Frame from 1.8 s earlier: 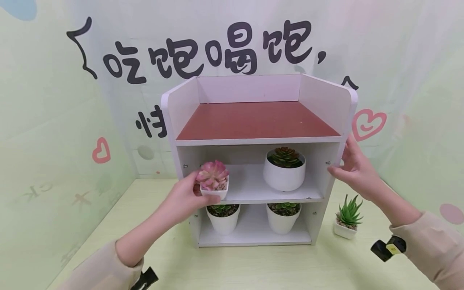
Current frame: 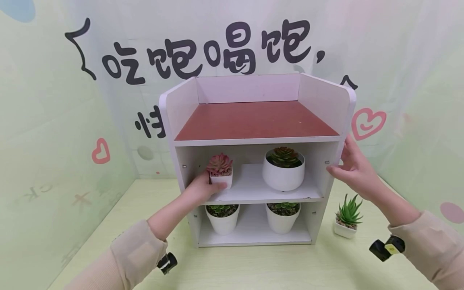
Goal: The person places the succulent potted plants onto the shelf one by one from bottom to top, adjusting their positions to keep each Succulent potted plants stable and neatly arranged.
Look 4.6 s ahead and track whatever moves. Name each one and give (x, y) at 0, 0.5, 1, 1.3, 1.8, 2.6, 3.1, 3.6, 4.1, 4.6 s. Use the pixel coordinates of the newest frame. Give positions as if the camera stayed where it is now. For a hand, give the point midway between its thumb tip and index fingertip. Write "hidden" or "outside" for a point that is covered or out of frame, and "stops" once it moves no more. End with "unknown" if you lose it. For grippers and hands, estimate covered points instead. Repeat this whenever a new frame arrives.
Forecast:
left hand: (216, 178) (211, 178) (198, 190) (175, 187) (173, 161) (177, 162) stops
right hand: (323, 147) (323, 148) (323, 148) (323, 148) (323, 148) (323, 148) (340, 177) (352, 220) (347, 225) (342, 223)

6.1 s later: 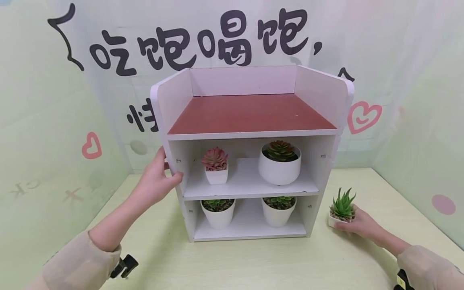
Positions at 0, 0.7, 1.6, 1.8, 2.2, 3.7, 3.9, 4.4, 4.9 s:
spiky green succulent in square white pot: (341, 213) (349, 211) (360, 207) (357, 201) (338, 191) (236, 100) (227, 97) (211, 94) (211, 95)
right hand: (331, 215) (337, 214) (346, 211) (342, 209) (323, 202) (226, 119) (217, 118) (204, 111) (206, 110)

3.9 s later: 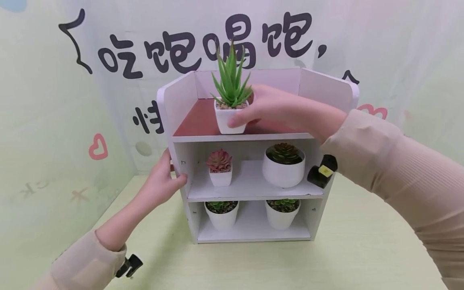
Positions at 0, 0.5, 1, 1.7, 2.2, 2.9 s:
spiky green succulent in square white pot: (231, 99) (216, 96) stops
right hand: (222, 121) (209, 113) stops

